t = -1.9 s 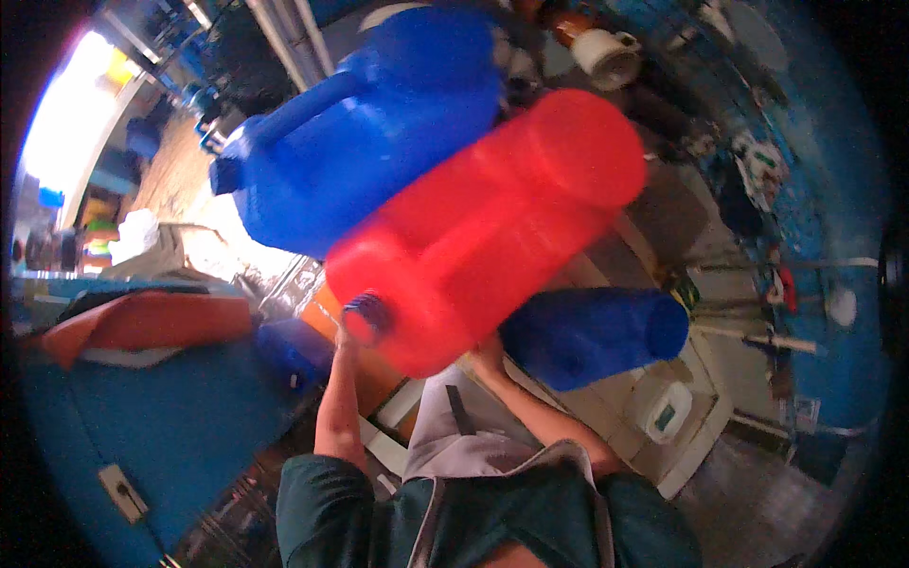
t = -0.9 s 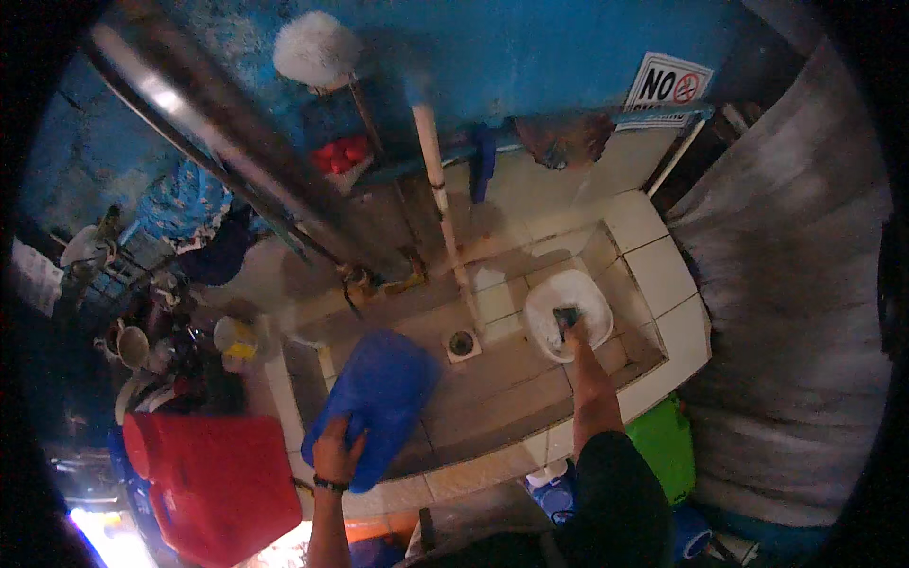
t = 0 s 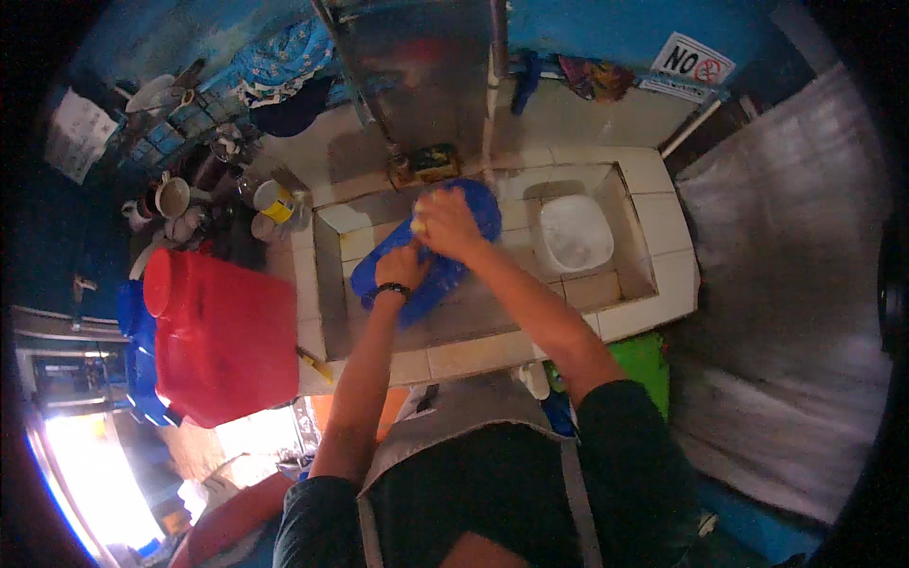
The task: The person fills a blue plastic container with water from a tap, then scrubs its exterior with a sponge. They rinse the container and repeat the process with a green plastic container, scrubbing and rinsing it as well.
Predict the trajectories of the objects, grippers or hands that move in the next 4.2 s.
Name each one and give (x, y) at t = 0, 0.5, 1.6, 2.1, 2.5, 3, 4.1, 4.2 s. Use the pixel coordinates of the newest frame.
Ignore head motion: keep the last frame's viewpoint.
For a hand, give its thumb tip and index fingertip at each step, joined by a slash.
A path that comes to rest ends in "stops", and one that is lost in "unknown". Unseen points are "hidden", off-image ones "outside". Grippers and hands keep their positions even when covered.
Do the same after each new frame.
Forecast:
blue plastic water jug: (426, 256) (429, 278) (395, 280) (381, 290) (412, 274) (430, 287) (404, 280) (401, 283)
yellow and green sponge: (420, 224) (435, 219) (440, 257) (445, 231) (418, 176) (438, 220) (392, 244) (459, 239)
left hand: (433, 259)/(416, 251) (388, 287)/(380, 264) (359, 284)/(337, 262) (331, 290)/(320, 283) (355, 283)/(343, 264) (353, 277)/(348, 271) (355, 295)/(342, 292) (350, 297)/(336, 295)
right hand: (430, 225)/(430, 207) (448, 238)/(451, 225) (439, 277)/(440, 269) (434, 248)/(439, 241) (414, 201)/(420, 188) (437, 246)/(440, 230) (416, 268)/(417, 253) (455, 258)/(462, 251)

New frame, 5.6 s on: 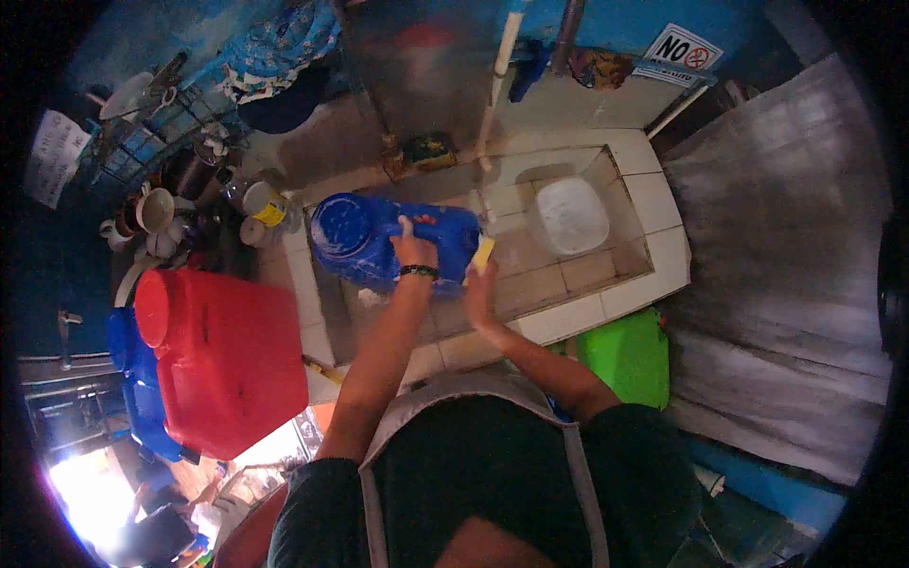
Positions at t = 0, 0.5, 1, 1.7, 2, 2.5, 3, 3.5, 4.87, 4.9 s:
blue plastic water jug: (395, 244) (393, 244) (388, 238) (432, 250) (443, 257) (456, 255) (445, 262) (443, 252) (397, 263) (398, 264)
yellow and green sponge: (483, 253) (459, 273) (431, 255) (413, 172) (449, 190) (399, 228) (450, 240) (504, 267) hidden hidden
left hand: (399, 211)/(406, 214) (395, 223)/(412, 222) (391, 228)/(391, 227) (429, 271)/(410, 240) (426, 259)/(412, 243) (383, 252)/(382, 248) (452, 266)/(429, 254) (453, 254)/(431, 244) (440, 260)/(434, 237) (440, 261)/(434, 237)
right hand: (469, 268)/(482, 247) (458, 281)/(456, 261) (459, 258)/(444, 246) (419, 181)/(421, 176) (459, 207)/(458, 190) (409, 261)/(405, 235) (473, 246)/(468, 226) (503, 263)/(512, 250) (463, 246)/(465, 240) (462, 250)/(464, 245)

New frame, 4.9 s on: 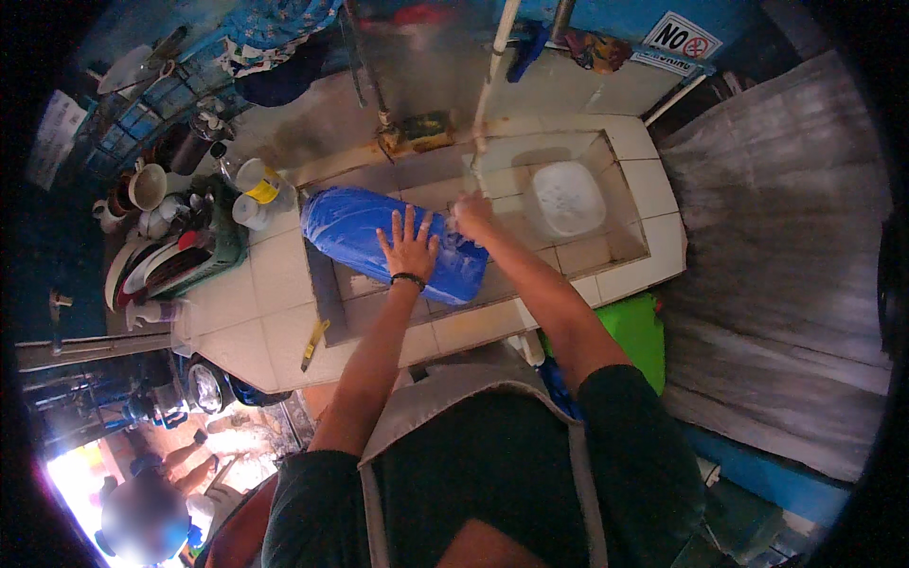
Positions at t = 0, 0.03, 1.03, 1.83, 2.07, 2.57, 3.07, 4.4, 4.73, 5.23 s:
blue plastic water jug: (391, 243) (392, 244) (387, 253) (390, 256) (399, 251) (399, 251) (395, 261) (447, 232) (469, 218) (470, 207)
yellow and green sponge: hidden hidden (480, 247) (537, 208) (563, 206) stops
left hand: (434, 238)/(429, 214) (434, 238)/(428, 214) (455, 253)/(452, 240) (479, 258)/(480, 248) (485, 246)/(485, 238) (481, 238)/(477, 232) (484, 240)/(482, 228) (500, 176)/(493, 177) (489, 175)/(477, 158) (489, 163)/(476, 148)
right hand: (457, 225)/(459, 219) (457, 229)/(458, 224) (491, 253)/(493, 241) (538, 212)/(546, 197) (505, 229)/(500, 233) (498, 228)/(496, 224) (472, 197)/(471, 196) (497, 143)/(492, 150) (494, 140)/(483, 145) (516, 151)/(512, 152)

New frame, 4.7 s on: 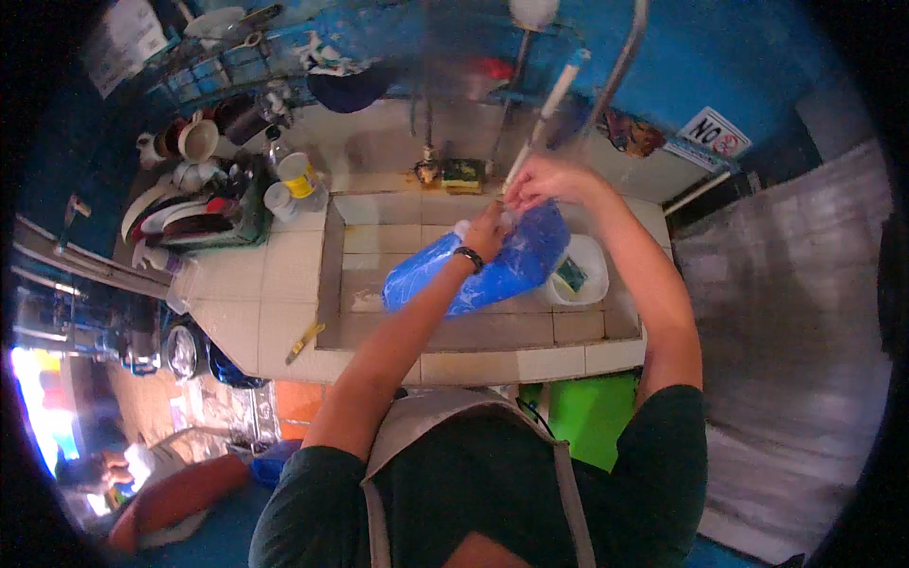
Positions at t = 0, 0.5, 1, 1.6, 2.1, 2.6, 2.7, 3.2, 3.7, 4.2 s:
blue plastic water jug: (480, 267) (483, 257) (480, 271) (476, 275) (477, 278) (482, 261) (482, 259) (471, 257) (475, 265) (443, 254)
left hand: (508, 231)/(501, 213) (511, 220)/(502, 203) (523, 230)/(509, 220) (527, 239)/(513, 240) (513, 244)/(512, 240) (500, 213)/(500, 209) (495, 214)/(496, 205) (392, 231)/(379, 240) (392, 233)/(392, 242) (400, 237)/(379, 208)
right hand: (522, 200)/(510, 202) (538, 215)/(534, 214) (527, 219)/(524, 214) (529, 238)/(527, 224) (532, 221)/(538, 221) (511, 229)/(519, 220) (510, 227)/(519, 219) (515, 229)/(524, 222) (523, 231)/(533, 227) (519, 275)/(515, 274)

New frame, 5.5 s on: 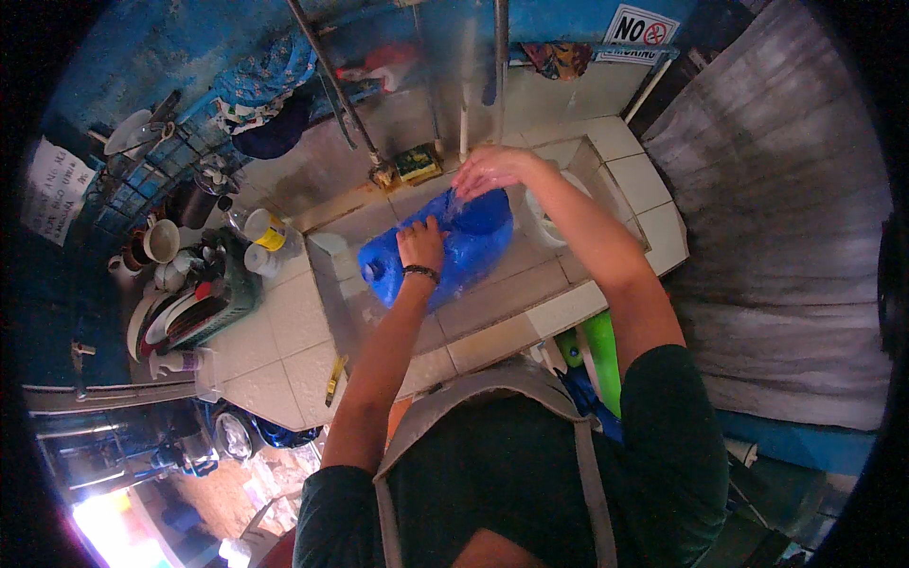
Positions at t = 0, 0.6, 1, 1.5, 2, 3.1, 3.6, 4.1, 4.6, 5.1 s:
blue plastic water jug: (438, 247) (462, 229) (444, 234) (434, 233) (480, 234) (422, 252) (438, 239) (428, 240) (406, 245) (407, 242)
left hand: (445, 236)/(428, 222) (471, 203)/(477, 207) (399, 200)/(415, 194) (363, 205)/(381, 196) (500, 215)/(493, 206) (439, 210)/(432, 219) (518, 169)/(514, 164) (466, 199)/(453, 188) (437, 201)/(427, 192) (442, 199)/(431, 189)
right hand: (465, 183)/(456, 187) (476, 189)/(465, 193) (475, 171)/(462, 178) (469, 178)/(458, 181) (477, 188)/(471, 185) (465, 198)/(468, 190) (500, 211)/(499, 193) (476, 203)/(479, 193) (478, 169)/(470, 176) (481, 185)/(471, 183)

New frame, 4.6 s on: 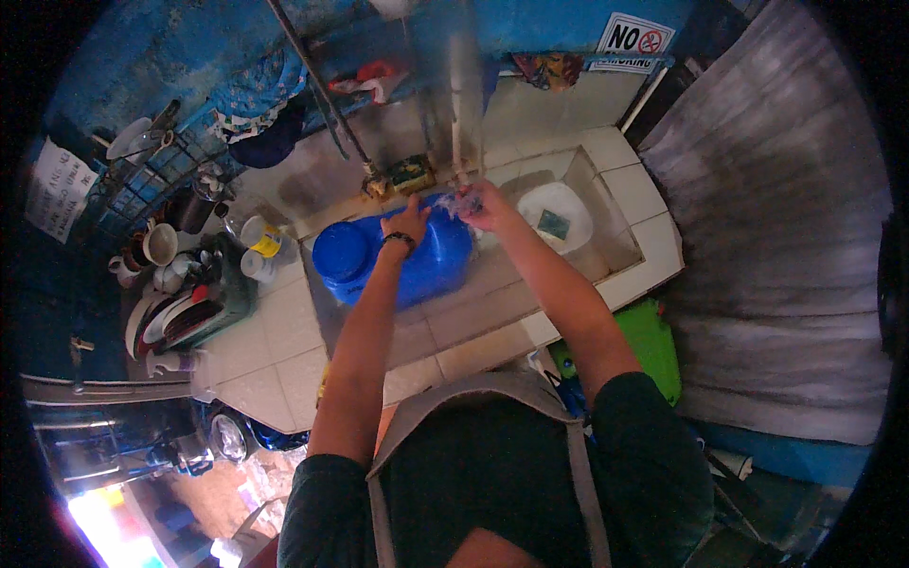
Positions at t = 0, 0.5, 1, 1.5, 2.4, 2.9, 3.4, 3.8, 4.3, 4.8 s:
blue plastic water jug: (396, 254) (398, 251) (399, 251) (398, 251) (406, 252) (438, 258) stops
left hand: (428, 211)/(418, 203) (433, 209)/(423, 199) (438, 212)/(428, 202) (438, 213)/(428, 202) (420, 231)/(422, 238) (439, 266)/(425, 250) (498, 166)/(494, 170) (453, 189)/(442, 185) (443, 234)/(427, 243) (441, 227)/(425, 238)
right hand: (469, 180)/(461, 187) (471, 196)/(461, 194) (466, 224)/(461, 210) (456, 212)/(467, 210) (462, 188)/(457, 196) (451, 189)/(453, 190) (500, 183)/(502, 180) (456, 214)/(480, 190) (457, 229)/(467, 178) (457, 222)/(446, 190)

